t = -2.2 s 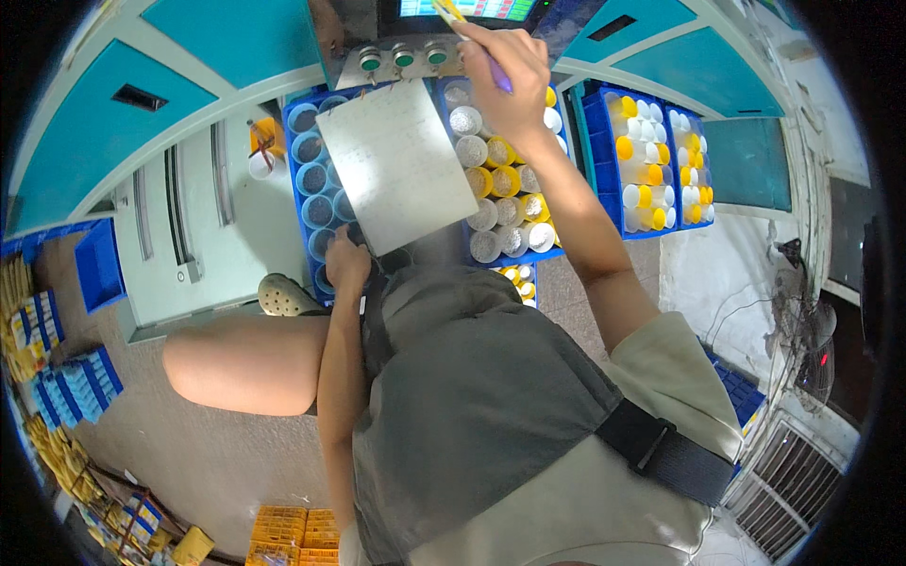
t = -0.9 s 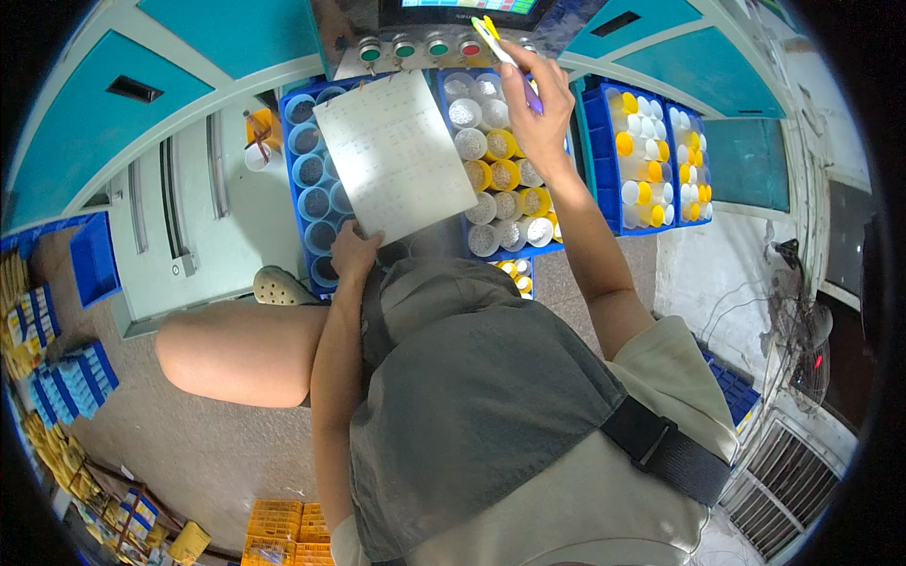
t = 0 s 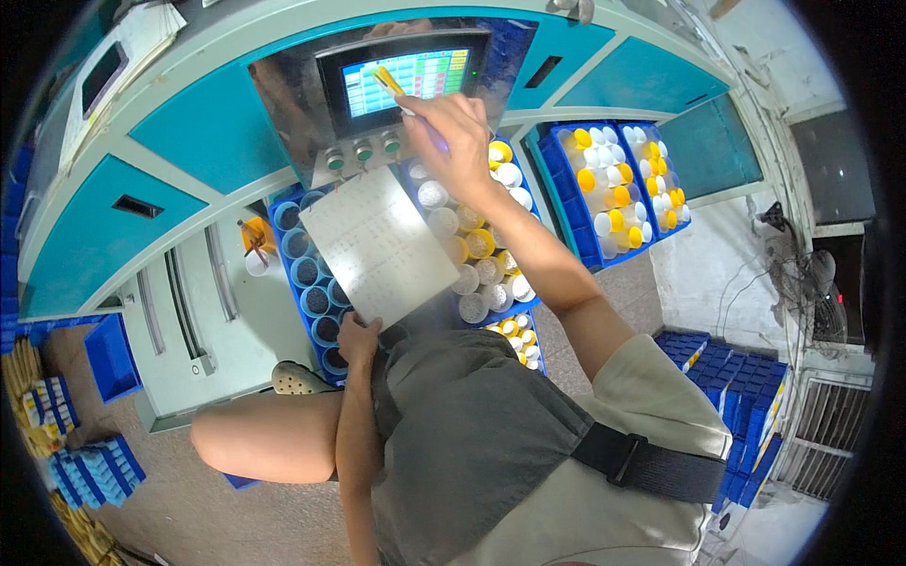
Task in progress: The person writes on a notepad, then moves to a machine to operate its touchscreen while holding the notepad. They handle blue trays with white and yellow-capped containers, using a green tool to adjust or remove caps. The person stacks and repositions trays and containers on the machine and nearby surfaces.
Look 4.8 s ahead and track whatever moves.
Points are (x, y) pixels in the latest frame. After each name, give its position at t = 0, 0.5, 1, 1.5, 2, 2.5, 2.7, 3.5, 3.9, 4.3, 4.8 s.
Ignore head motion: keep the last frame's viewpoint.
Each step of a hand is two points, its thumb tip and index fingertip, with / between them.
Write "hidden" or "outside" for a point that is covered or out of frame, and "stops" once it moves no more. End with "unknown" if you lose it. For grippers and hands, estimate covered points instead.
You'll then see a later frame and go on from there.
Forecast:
purple and yellow pen: (413, 112) (425, 126) (436, 130) (435, 125) (464, 121) (439, 124) (439, 130) (470, 127) (476, 125) (481, 116) (472, 111)
right hand: (413, 123)/(405, 102) (425, 133)/(417, 117) (436, 138)/(428, 124) (433, 130)/(425, 116) (461, 127)/(455, 110) (434, 128)/(428, 113) (442, 136)/(434, 124) (461, 126)/(453, 112) (471, 125)/(463, 112) (480, 120)/(474, 105) (471, 115)/(465, 103)

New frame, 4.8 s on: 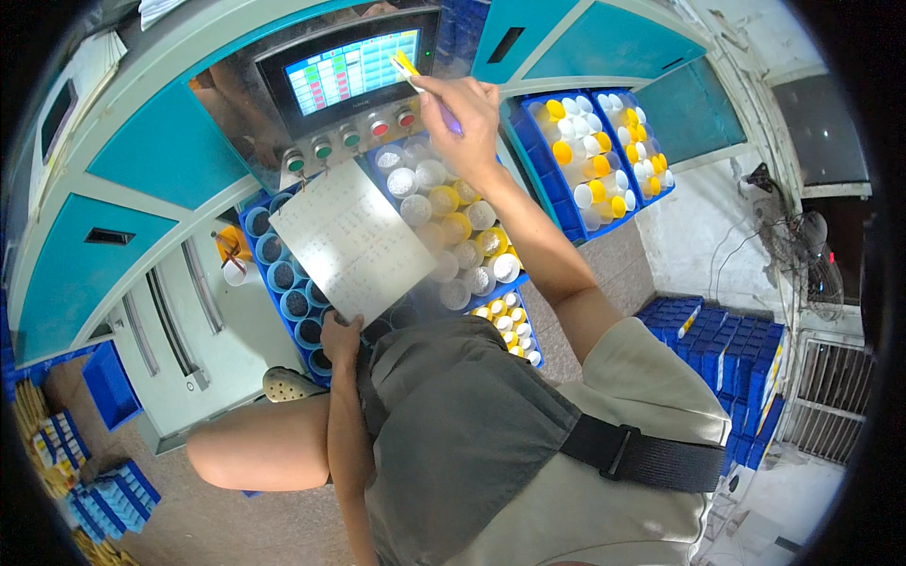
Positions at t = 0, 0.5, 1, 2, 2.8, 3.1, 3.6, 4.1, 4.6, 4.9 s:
purple and yellow pen: (428, 93) (410, 86) (427, 101) (434, 117) (427, 123) (424, 123) (401, 105) (370, 122) (393, 119) (401, 145)
right hand: (427, 98)/(419, 86) (411, 94)/(402, 82) (426, 105)/(417, 94) (432, 113)/(422, 99) (424, 118)/(413, 104) (422, 119)/(410, 105) (401, 110)/(392, 94) (377, 126)/(365, 114) (390, 123)/(383, 112) (396, 152)/(390, 140)

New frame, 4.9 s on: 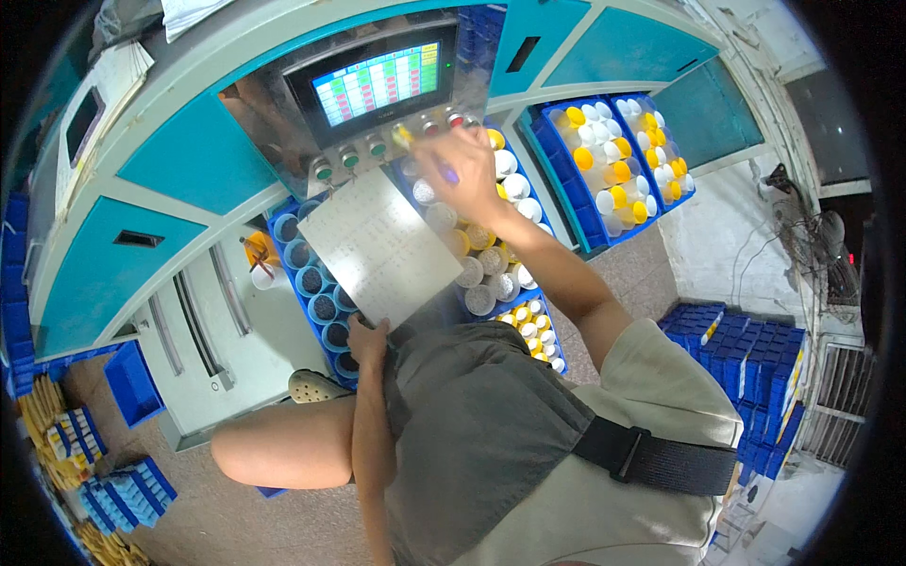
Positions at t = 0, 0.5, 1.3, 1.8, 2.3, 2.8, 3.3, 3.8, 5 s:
white paper notepad: (379, 248) (379, 247) (382, 252) (399, 290) (93, 342) (42, 175) (42, 175) (42, 175) hidden
purple and yellow pen: (426, 154) (422, 168) (460, 183) (482, 200) (475, 197) (527, 33) outside outside hidden
left hand: (386, 321)/(359, 315) (384, 320)/(356, 314) (383, 316)/(359, 318) (378, 355)/(372, 340) (162, 475)/(141, 447) (60, 238)/(73, 231) (245, 396)/(222, 368) (241, 377)/(221, 349) (382, 390)/(384, 388)
right hand: (421, 161)/(415, 149) (394, 193)/(382, 158) (449, 184)/(463, 191) (469, 194)/(477, 197) (464, 190)/(469, 196) (498, 56)/(509, 29) (453, 13)/outside (452, 75)/(481, 52) (469, 264)/(470, 235)

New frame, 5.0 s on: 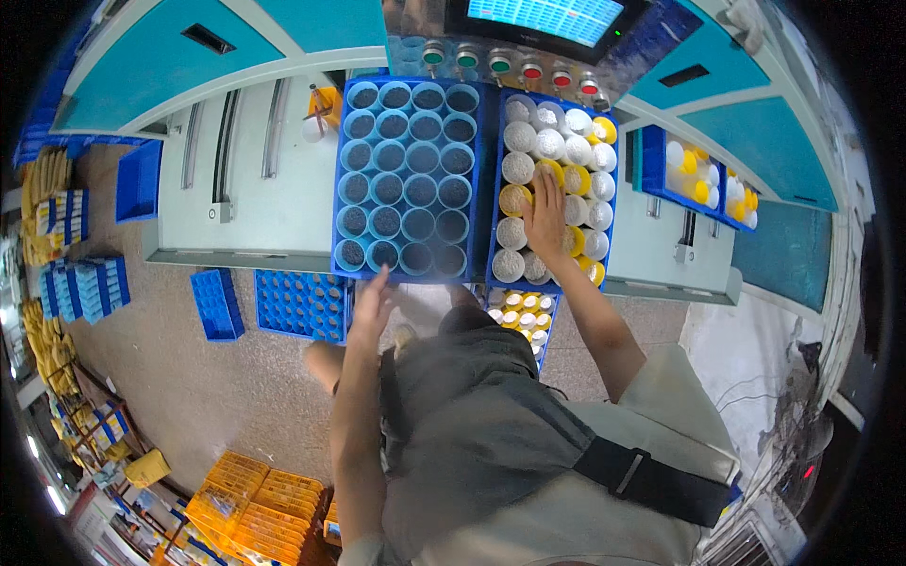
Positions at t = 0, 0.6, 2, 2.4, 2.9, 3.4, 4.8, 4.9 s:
blue tray of blue cups: (406, 177) (387, 303) (391, 310) stops
bunch of white and yellow cups: (549, 229) (549, 229) (549, 229) (549, 233) (538, 228) (569, 367) (513, 346) (512, 347)
left hand: (379, 271)/(382, 270) (366, 368)/(373, 358) (393, 360)/(396, 359) (515, 283)/(519, 258) (526, 238)/(538, 204) (535, 391)/(553, 364) (496, 370)/(502, 339) (497, 367)/(503, 337)
right hand: (523, 199)/(538, 173) (458, 268)/(466, 264) (462, 357)/(463, 351) (579, 282)/(591, 261) (572, 243)/(569, 213) (588, 386)/(596, 368) (521, 363)/(523, 345) (522, 365)/(524, 346)

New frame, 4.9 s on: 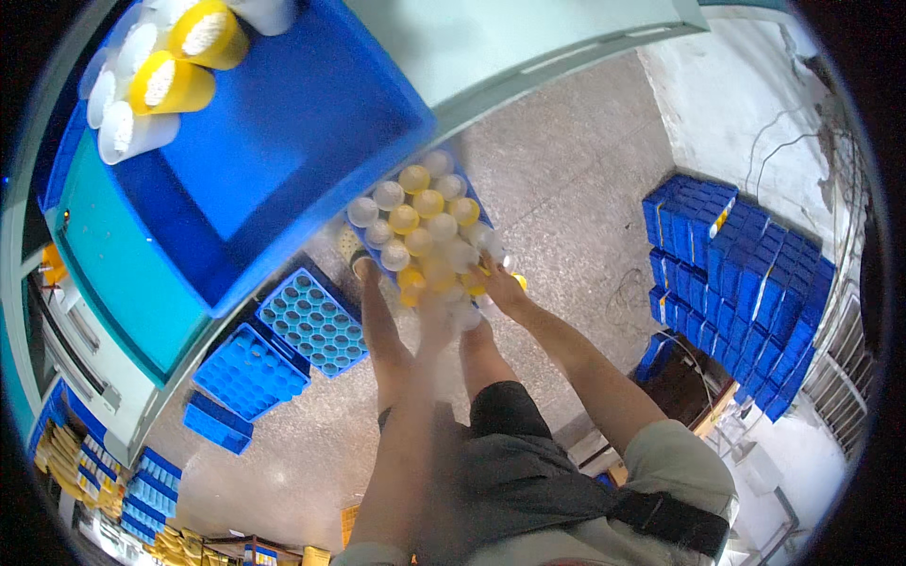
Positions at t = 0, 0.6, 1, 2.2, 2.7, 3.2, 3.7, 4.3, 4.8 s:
bunch of white and yellow cups: (170, 64) (167, 35) (143, 50) (414, 206) (401, 285) hidden hidden hidden hidden
shallow blue plastic tray: (255, 141) (255, 141) (255, 141) (255, 141) (217, 61) (272, 419) (486, 553) (567, 535) (599, 533)
left hand: (452, 317)/(431, 277) (156, 73)/(130, 30) (133, 118)/(108, 55) (412, 241)/(390, 202) (361, 338)/(348, 328) (542, 403)/(546, 397) (545, 434)/(547, 429) (519, 410)/(515, 407) (575, 386)/(571, 386)
right hand: (485, 289)/(469, 265) (217, 19)/outside (219, 17)/outside (456, 222)/(435, 187) (350, 84)/(321, 61) (378, 337)/(354, 321) (473, 527)/(469, 529) (540, 520)/(546, 520) (628, 484)/(634, 483)

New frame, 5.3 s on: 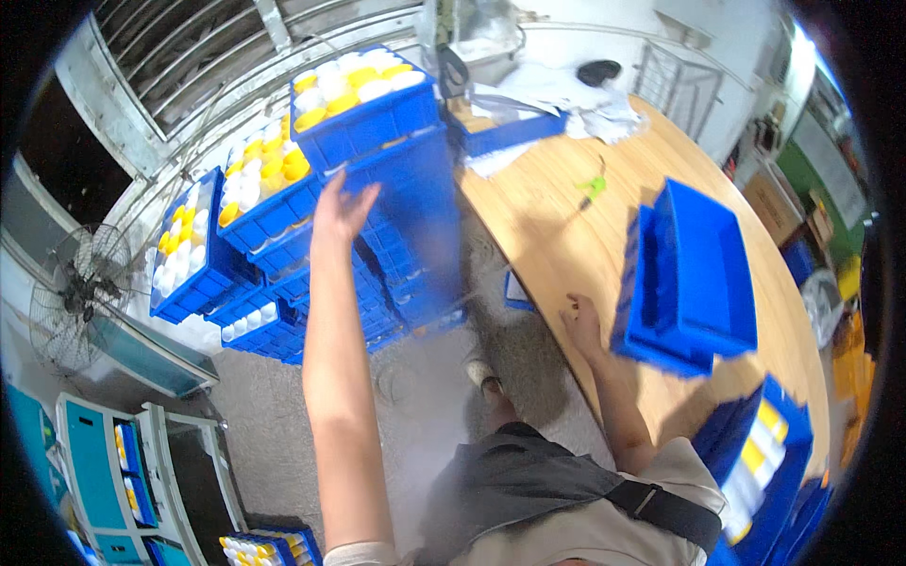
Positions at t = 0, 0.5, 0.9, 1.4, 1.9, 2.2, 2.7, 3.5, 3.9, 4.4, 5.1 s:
blue tray of empty white and yellow cups: (362, 106) (354, 102) (341, 129) (247, 460) (356, 551) (380, 544) (406, 556) (378, 565) (347, 558) (340, 565) outside
green air blow gun: (596, 185) (596, 185) (601, 174) (392, 371) (329, 467) (362, 511) (383, 539) (297, 534) (285, 538) outside (322, 551)
left hand: (340, 173)/(355, 189) (347, 116)/(355, 118) (331, 223)/(337, 217) (305, 547)/(299, 536) outside outside outside outside outside outside outside
right hand: (563, 312)/(572, 295) (581, 209)/(596, 208) (595, 189)/(590, 188) (398, 388)/(394, 366) (351, 482)/(326, 456) (382, 511)/(366, 498) (397, 533)/(387, 521) (305, 535)/(292, 517) (293, 536)/(286, 520) (303, 561)/(294, 550) (332, 546)/(321, 535)

